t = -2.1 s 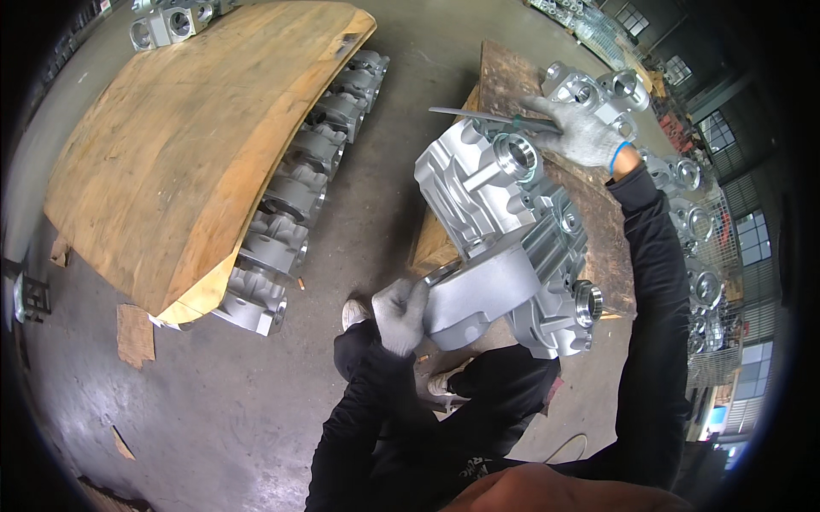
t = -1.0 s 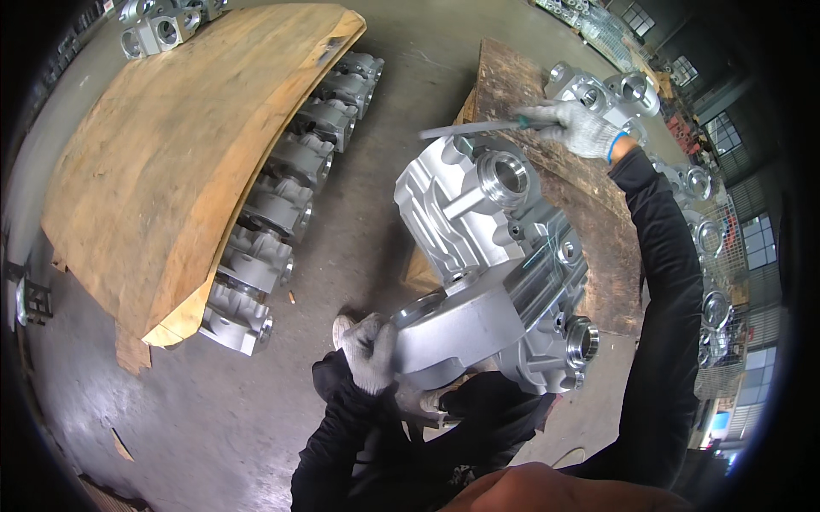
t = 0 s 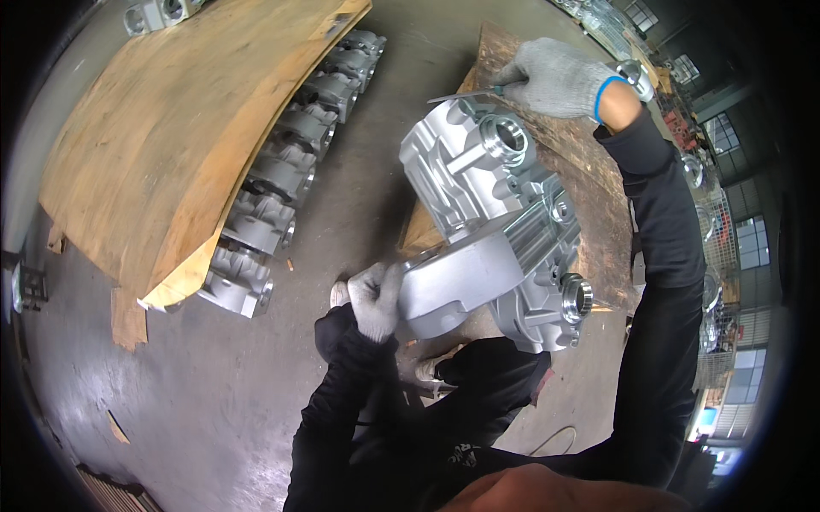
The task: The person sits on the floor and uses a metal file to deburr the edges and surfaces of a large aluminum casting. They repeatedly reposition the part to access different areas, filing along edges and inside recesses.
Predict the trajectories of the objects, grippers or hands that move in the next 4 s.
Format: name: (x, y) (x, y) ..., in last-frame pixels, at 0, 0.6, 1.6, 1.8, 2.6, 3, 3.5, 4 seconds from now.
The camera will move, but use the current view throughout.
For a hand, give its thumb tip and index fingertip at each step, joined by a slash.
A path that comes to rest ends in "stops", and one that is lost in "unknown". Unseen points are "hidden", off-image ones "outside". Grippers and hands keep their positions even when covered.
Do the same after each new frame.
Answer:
metal file with green handle: (477, 93) (447, 72) hidden hidden hidden hidden (545, 147) hidden
right hand: (507, 93)/(501, 87) (494, 90)/(486, 78) (527, 93)/(529, 94) (521, 102)/(523, 103) (539, 124)/(542, 130) (551, 139)/(552, 143) (563, 153)/(563, 156) (560, 168)/(562, 168)

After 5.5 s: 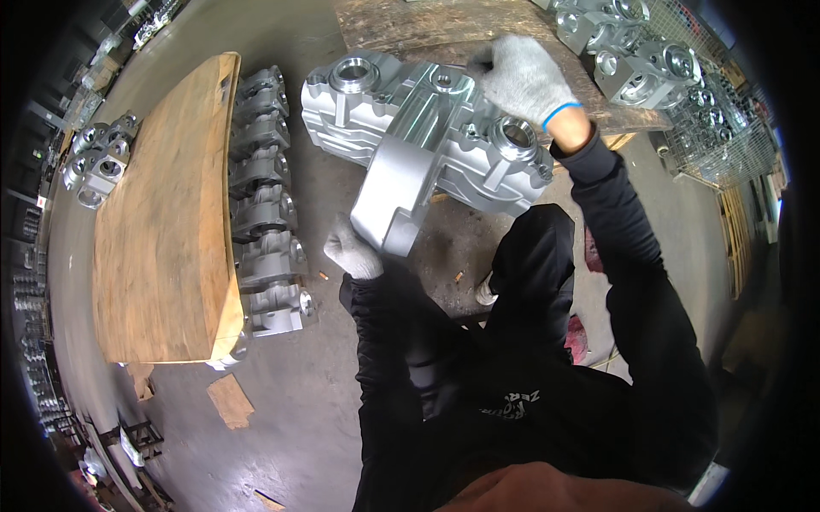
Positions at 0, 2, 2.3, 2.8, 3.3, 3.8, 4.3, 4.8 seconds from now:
large aluminum casting: (413, 143) (410, 140) (406, 140) (401, 143) (387, 146) stops
metal file with green handle: (466, 69) (516, 104) (520, 108) (523, 116) (538, 122) (530, 126) (532, 126) (527, 117)
left hand: (336, 214)/(358, 221) (326, 218)/(336, 216) (323, 215)/(330, 210) (324, 220)/(332, 225) (318, 228)/(325, 218) (313, 227)/(326, 217) (316, 225)/(329, 211) (312, 223)/(326, 220)
right hand: (475, 70)/(475, 69) (533, 110)/(533, 112) (530, 115)/(527, 116) (537, 130)/(533, 129) (549, 134)/(544, 134) (541, 135)/(535, 139) (545, 130)/(537, 137) (535, 121)/(531, 128)

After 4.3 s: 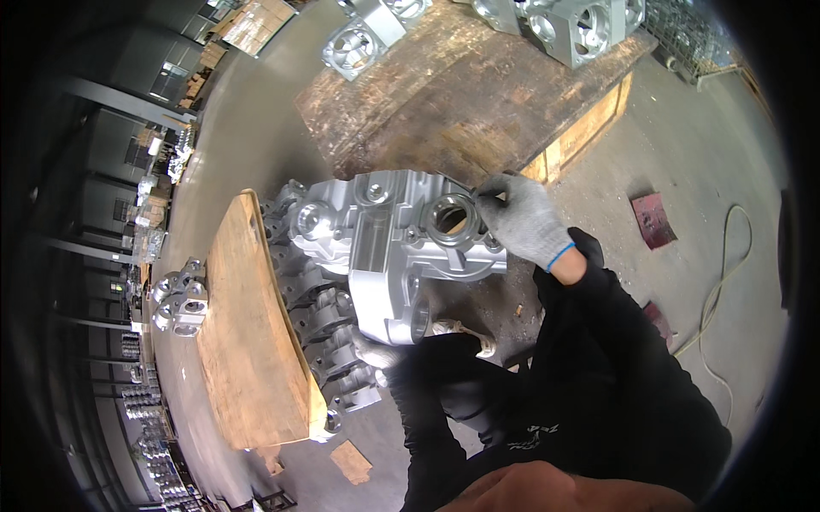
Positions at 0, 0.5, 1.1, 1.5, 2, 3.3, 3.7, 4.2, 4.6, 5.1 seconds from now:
large aluminum casting: (383, 241) (383, 239) (375, 179) (388, 156) (394, 156) (442, 202) (415, 158) (408, 146) (405, 155) (416, 158)
metal file with green handle: (468, 189) (457, 184) (550, 143) (538, 123) (527, 108) (587, 100) (516, 51) (476, 46) (472, 45) (541, 60)
left hand: (349, 329)/(360, 312) (350, 326)/(362, 317) (290, 183)/(288, 183) (292, 108)/(286, 110) (266, 168)/(270, 170) (325, 275)/(344, 261) (306, 212)/(311, 224) (334, 179)/(319, 179) (392, 199)/(375, 211) (393, 205)/(373, 217)
right hand: (480, 188)/(481, 194) (465, 186)/(470, 189) (541, 178)/(540, 169) (506, 169)/(515, 154) (503, 156)/(513, 146) (570, 125)/(572, 130) (502, 73)/(520, 73) (483, 75)/(491, 74) (480, 69)/(489, 68) (542, 89)/(551, 78)

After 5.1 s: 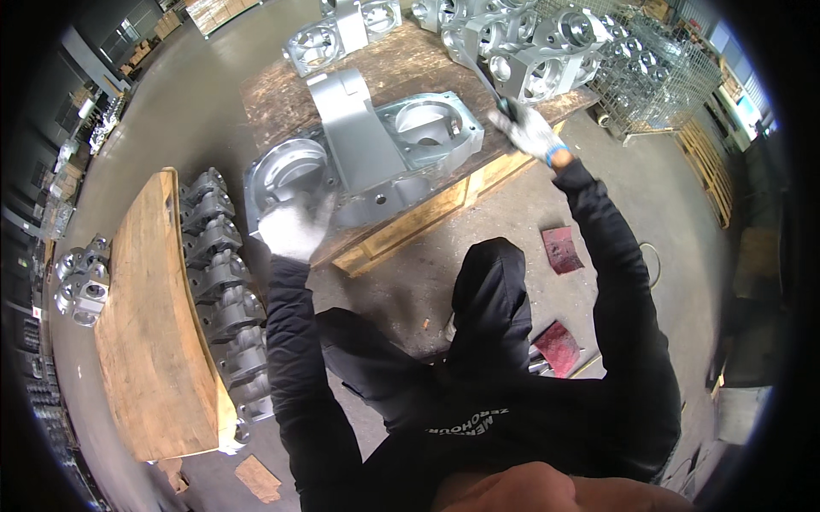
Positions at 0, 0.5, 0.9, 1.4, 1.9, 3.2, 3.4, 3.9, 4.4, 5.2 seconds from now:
large aluminum casting: (363, 154) (363, 161) (362, 160) (364, 158) (364, 159) (364, 161) (363, 161) (362, 161) (362, 160) (348, 164)
metal file with green handle: (495, 92) (495, 139) (487, 137) (484, 133) (482, 128) (453, 93) (430, 94) (415, 99) (399, 105) (326, 129)
left hand: (332, 194)/(307, 205) (334, 207)/(303, 210) (330, 212)/(301, 216) (331, 213)/(299, 218) (332, 212)/(300, 221) (346, 204)/(314, 202) (346, 202)/(314, 201) (349, 204)/(320, 202) (357, 199)/(320, 208) (367, 200)/(331, 208)
right hand: (490, 116)/(498, 109) (522, 164)/(510, 144) (512, 157)/(501, 137) (506, 153)/(494, 134) (501, 145)/(489, 127) (454, 105)/(462, 103) (462, 107)/(458, 101) (420, 103)/(428, 103) (422, 114)/(428, 109) (332, 135)/(321, 133)

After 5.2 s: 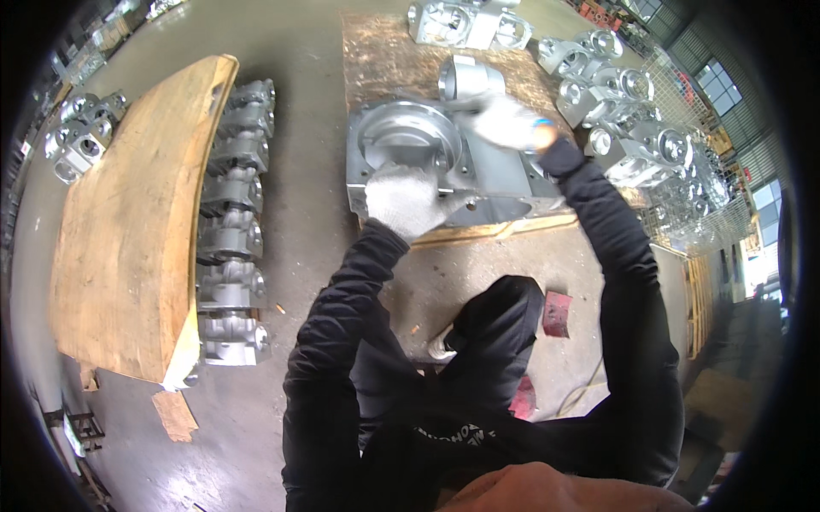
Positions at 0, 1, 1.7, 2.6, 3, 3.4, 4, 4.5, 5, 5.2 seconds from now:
metal file with green handle: (455, 109) (370, 101) (356, 109) (364, 158) (358, 151) (344, 144) (365, 199) (354, 204) (348, 191) (344, 186)
left hand: (470, 200)/(425, 187) (475, 203)/(430, 180) (474, 200)/(431, 179) (468, 184)/(446, 150) (464, 155)/(447, 130) (424, 136)/(452, 124) (392, 249)/(394, 232) (353, 149)/(357, 132) (346, 155)/(350, 140) (344, 155)/(350, 137)
right hand: (461, 119)/(445, 109) (389, 106)/(382, 101) (370, 107)/(356, 101) (395, 155)/(378, 152) (400, 157)/(381, 150) (394, 155)/(378, 144) (396, 222)/(384, 204) (363, 207)/(360, 214) (361, 202)/(361, 215) (359, 197)/(360, 210)

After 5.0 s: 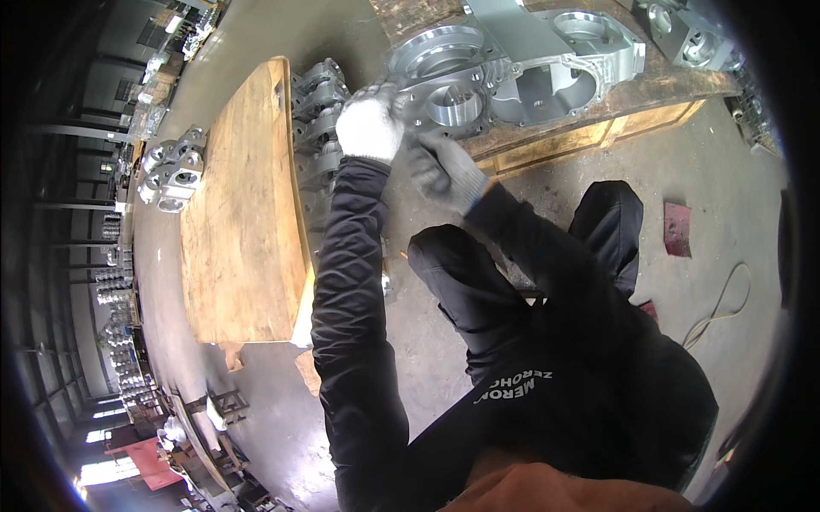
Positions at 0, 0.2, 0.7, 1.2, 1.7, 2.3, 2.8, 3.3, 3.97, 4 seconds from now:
large aluminum casting: (515, 70) (515, 70) (515, 70) (523, 59) (517, 63) (521, 74) (520, 70) (528, 67) stops
metal file with green handle: (409, 133) (404, 130) (550, 147) (620, 87) (541, 13) (565, 128) (530, 50) (652, 93) (624, 66) (627, 64)
left hand: (397, 103)/(395, 88) (395, 103)/(394, 86) (396, 94)/(368, 103) (441, 79)/(422, 63) (477, 83)/(460, 78) (492, 108)/(470, 107) (488, 108)/(471, 102) (489, 108)/(471, 107) (483, 109)/(468, 102) (482, 108)/(467, 103)
right hand: (424, 139)/(425, 152) (421, 135)/(422, 147) (575, 184)/(562, 157) (649, 117)/(634, 100) (573, 36)/(561, 31) (597, 172)/(581, 144) (550, 67)/(539, 56) (665, 124)/(652, 103) (645, 83)/(644, 80) (650, 84)/(649, 81)

